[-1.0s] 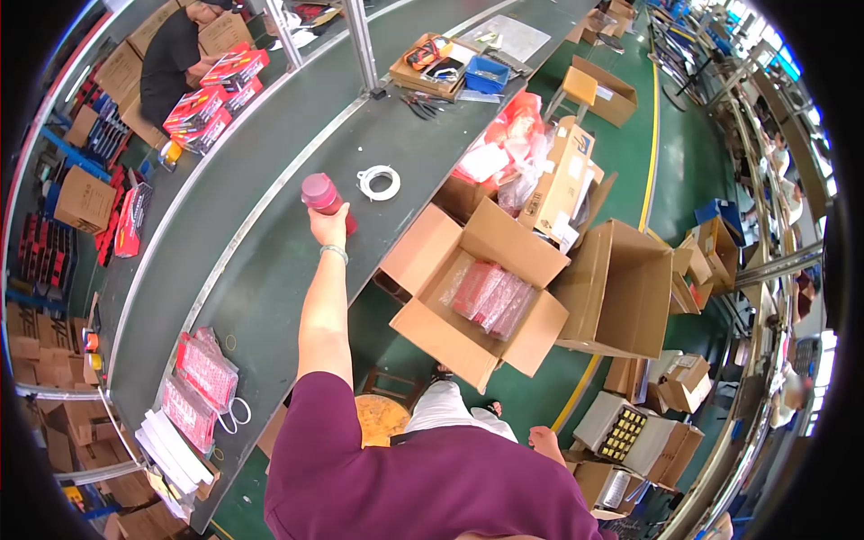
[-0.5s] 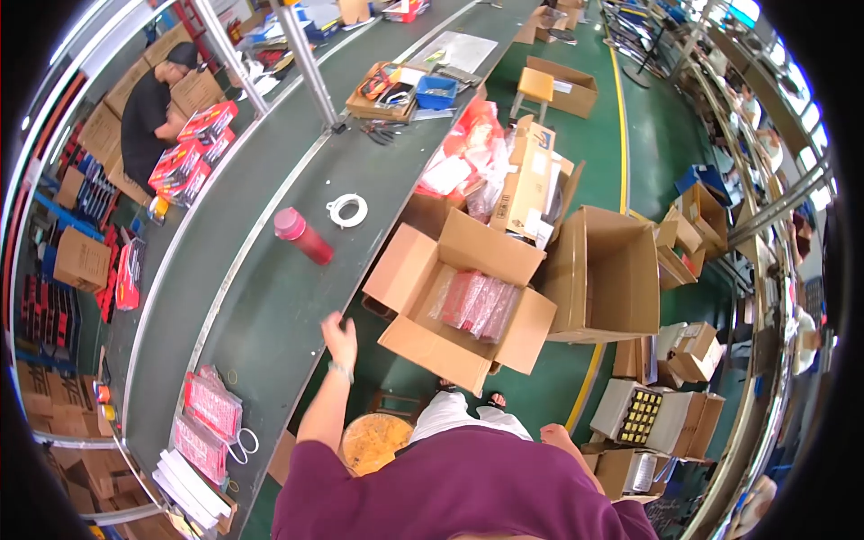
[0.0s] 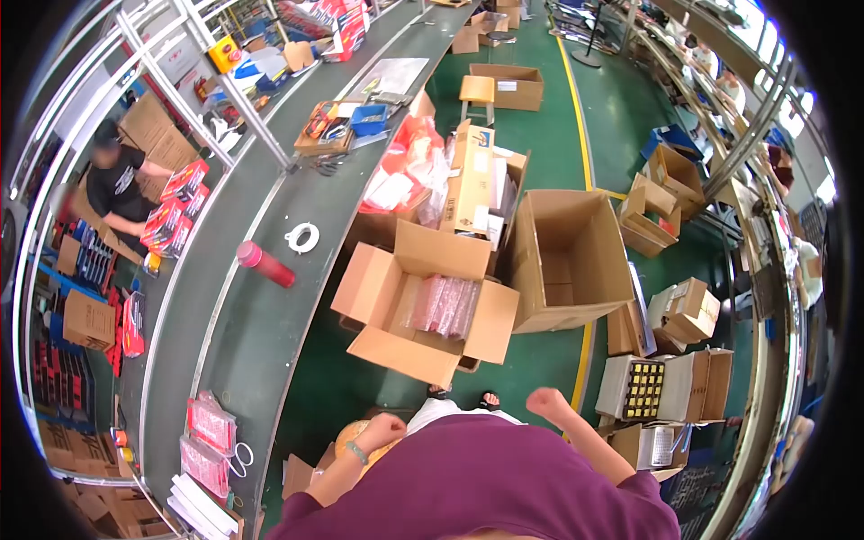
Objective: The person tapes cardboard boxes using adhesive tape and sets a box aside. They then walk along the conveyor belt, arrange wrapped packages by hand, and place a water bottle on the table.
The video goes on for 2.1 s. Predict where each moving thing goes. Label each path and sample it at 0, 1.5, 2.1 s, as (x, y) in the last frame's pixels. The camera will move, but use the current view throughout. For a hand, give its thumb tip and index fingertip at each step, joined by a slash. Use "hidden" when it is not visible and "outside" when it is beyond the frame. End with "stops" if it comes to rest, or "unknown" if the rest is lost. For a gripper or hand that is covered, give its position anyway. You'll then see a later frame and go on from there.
left hand: (406, 433)/(406, 432) (476, 443)/(475, 436) (453, 446)/(458, 440)
right hand: (529, 409)/(531, 407) (491, 435)/(484, 435) (469, 434)/(468, 426)

